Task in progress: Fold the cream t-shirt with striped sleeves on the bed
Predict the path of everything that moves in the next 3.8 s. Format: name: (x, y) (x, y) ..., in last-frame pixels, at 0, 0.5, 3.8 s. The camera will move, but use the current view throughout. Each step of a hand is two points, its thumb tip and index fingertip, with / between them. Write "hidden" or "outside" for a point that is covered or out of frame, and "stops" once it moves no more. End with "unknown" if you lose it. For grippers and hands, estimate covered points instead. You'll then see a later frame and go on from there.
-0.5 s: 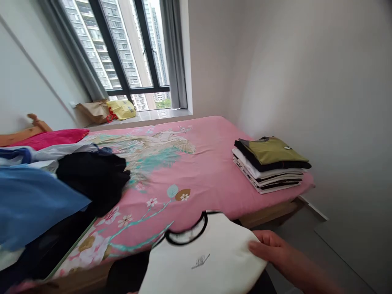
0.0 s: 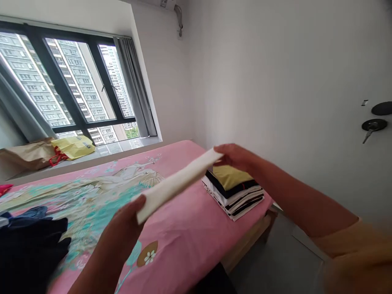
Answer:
cream t-shirt with black collar: (179, 184) (235, 167) hidden
left hand: (146, 196)/(151, 195) (228, 179)/(228, 185) outside
right hand: (214, 149)/(212, 153) (260, 168)/(261, 172) outside/(137, 286)

